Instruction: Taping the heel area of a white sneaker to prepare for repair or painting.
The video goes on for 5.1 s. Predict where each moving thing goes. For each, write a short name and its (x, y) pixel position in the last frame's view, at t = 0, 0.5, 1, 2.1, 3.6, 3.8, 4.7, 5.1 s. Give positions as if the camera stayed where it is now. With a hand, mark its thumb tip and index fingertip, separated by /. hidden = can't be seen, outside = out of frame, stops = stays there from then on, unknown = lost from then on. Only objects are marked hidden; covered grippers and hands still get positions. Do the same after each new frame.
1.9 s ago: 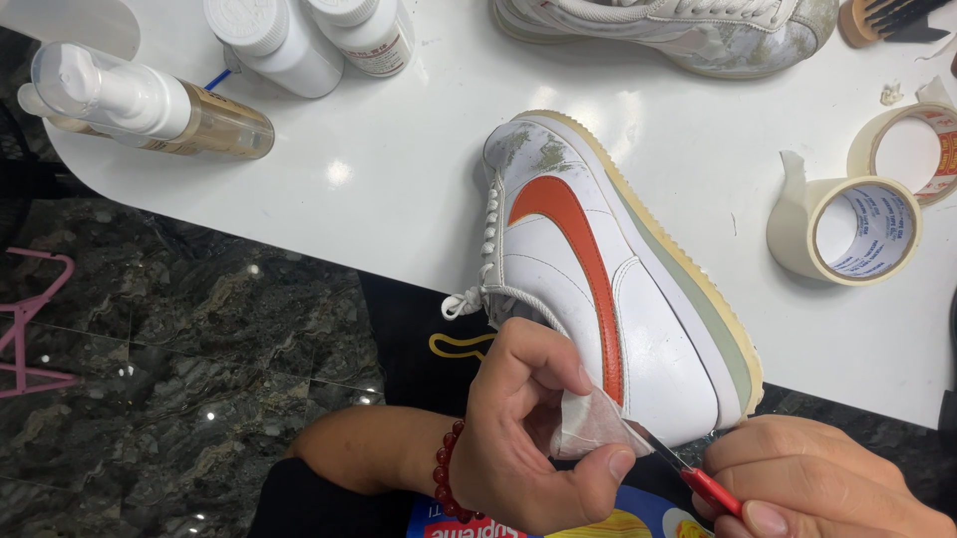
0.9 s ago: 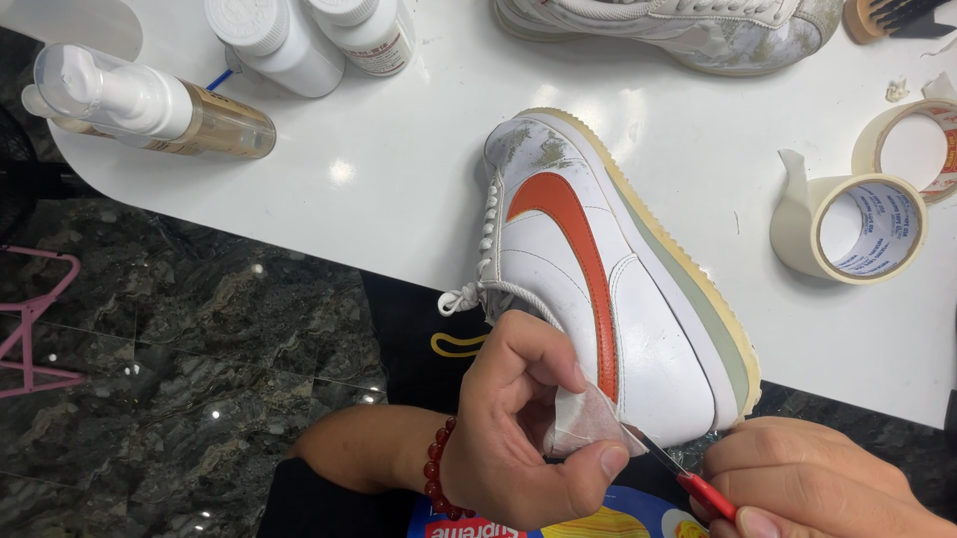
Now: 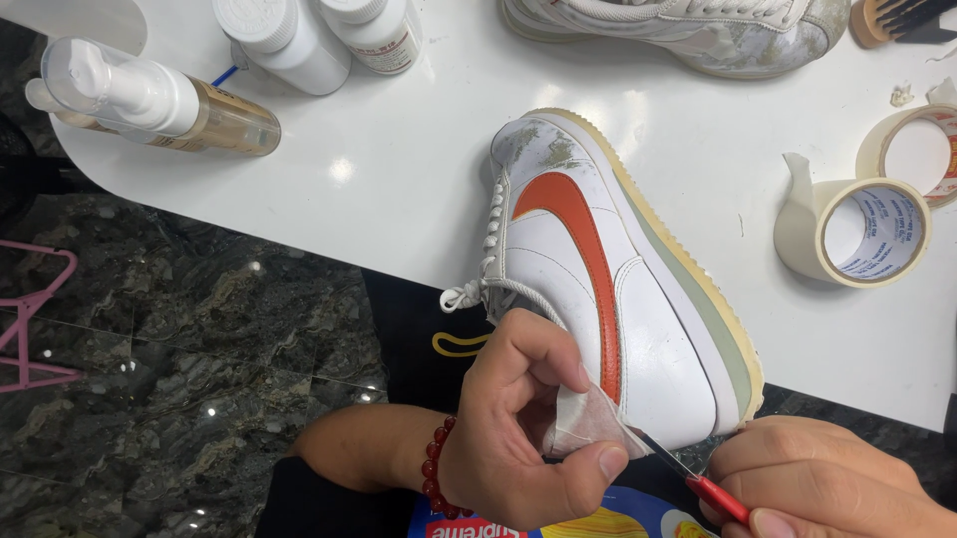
white sneaker with orange swoosh and taped heel: (616, 281) (619, 281) (617, 276) (612, 273) (604, 281) (605, 280) (595, 270) (590, 268)
red utility knife: (713, 495) (705, 490) (703, 492) (709, 494) (707, 482) (705, 485) (688, 483) (684, 482)
left hand: (600, 454)/(571, 375) (603, 451)/(572, 387) (597, 445)/(573, 361) (578, 429)/(554, 339) (570, 419)/(528, 310) (569, 417)/(528, 310) (552, 398)/(509, 294) (540, 396)/(497, 297)
right hand: (742, 501)/(729, 488) (725, 491)/(723, 483) (725, 499)/(726, 487) (726, 506)/(726, 484) (721, 490)/(706, 473) (719, 491)/(709, 473) (703, 487)/(685, 468) (698, 488)/(677, 463)

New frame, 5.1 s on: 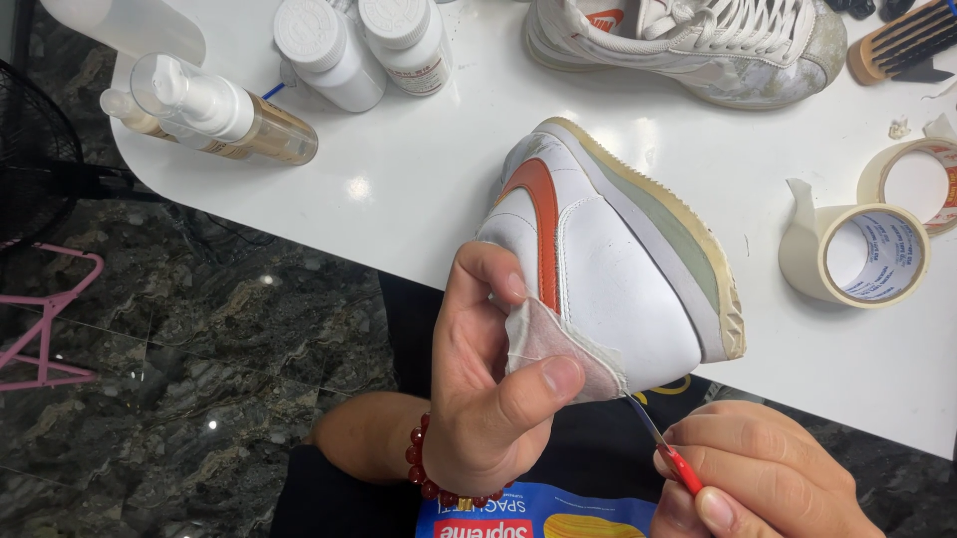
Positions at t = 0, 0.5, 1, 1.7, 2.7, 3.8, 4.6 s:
red utility knife: (685, 474) (694, 472) (689, 466) (674, 457) (748, 450) (870, 435) (835, 438)
left hand: (554, 368)/(517, 283) (556, 375)/(507, 281) (565, 377)/(513, 282) (558, 363)/(504, 276) (571, 383)/(499, 271) (562, 362)/(594, 305) (580, 351)/(604, 351)
right hand: (698, 478)/(678, 457) (675, 491)/(704, 473) (674, 488)/(695, 470) (642, 465)/(679, 456) (726, 455)/(793, 448) (825, 415)/(880, 359) (777, 410)/(845, 377)

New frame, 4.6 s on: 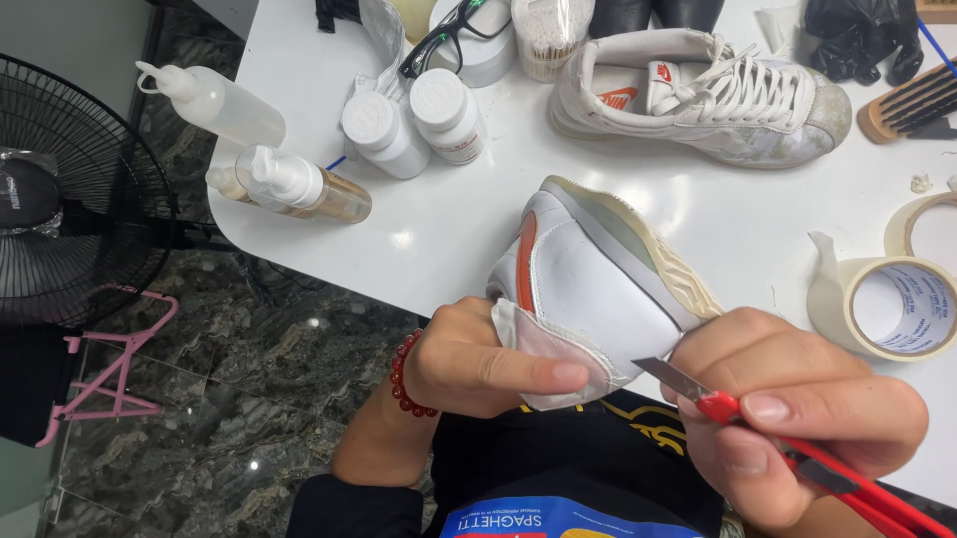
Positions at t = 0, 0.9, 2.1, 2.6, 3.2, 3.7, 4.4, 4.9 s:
white sneaker with orange swoosh and taped heel: (595, 287) (608, 304) (594, 297) (592, 291) (595, 296) (594, 294) stops
red utility knife: (778, 445) (703, 441) (676, 433) (669, 429) (665, 431) (660, 435) (655, 440) (654, 441)
left hand: (573, 377)/(581, 371) (607, 433)/(583, 396) (592, 415)/(562, 386) (590, 410)/(556, 373) (593, 415)/(560, 381) (593, 416)/(559, 380) (584, 416)/(549, 376) (583, 413)/(548, 373)
right hand: (732, 423)/(780, 391) (669, 442)/(746, 443) (649, 427)/(713, 436) (634, 436)/(690, 431) (634, 434)/(687, 428) (626, 441)/(679, 440) (618, 453)/(661, 440) (615, 453)/(660, 439)

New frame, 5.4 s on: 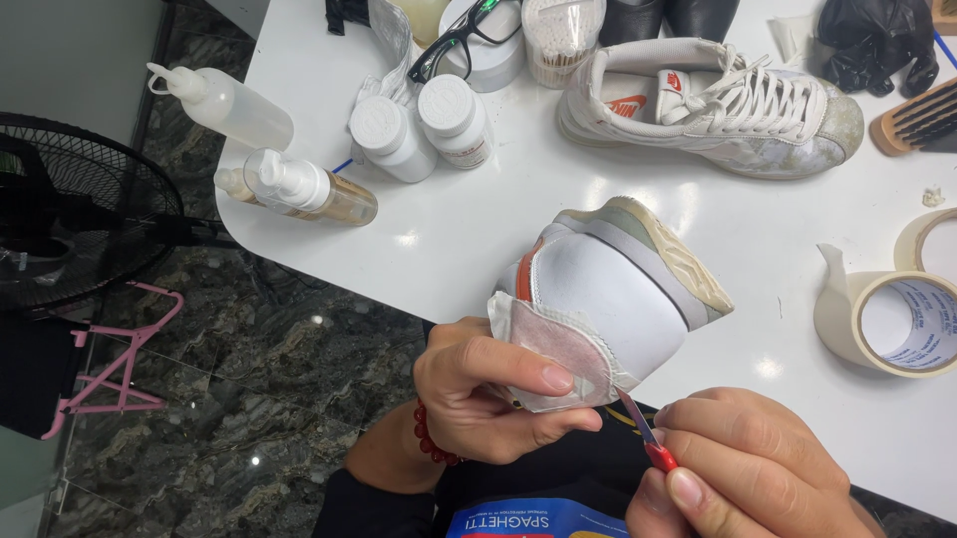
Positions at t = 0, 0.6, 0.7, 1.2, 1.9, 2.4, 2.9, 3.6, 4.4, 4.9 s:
white sneaker with orange swoosh and taped heel: (601, 299) (581, 295) (582, 298) (587, 302) (585, 295) (585, 290) (592, 294) (591, 287) (600, 291) (588, 283)
red utility knife: (661, 457) (754, 437) (746, 437) (739, 447) (739, 436) (737, 431) (679, 455) (648, 453) (637, 448) (629, 444)
left hand: (588, 422)/(556, 378) (567, 377)/(508, 337) (573, 382)/(509, 345) (567, 379)/(521, 350) (612, 385)/(525, 353) (607, 380)/(526, 348) (586, 401)/(536, 379) (589, 411)/(538, 381) (557, 401)/(534, 355) (556, 396)/(530, 351)
right hand: (624, 461)/(670, 459) (749, 441)/(801, 426) (737, 444)/(790, 419) (721, 438)/(772, 416) (713, 424)/(767, 403) (714, 416)/(766, 396) (654, 445)/(707, 435) (622, 443)/(667, 445) (600, 470)/(647, 454) (590, 470)/(642, 451)

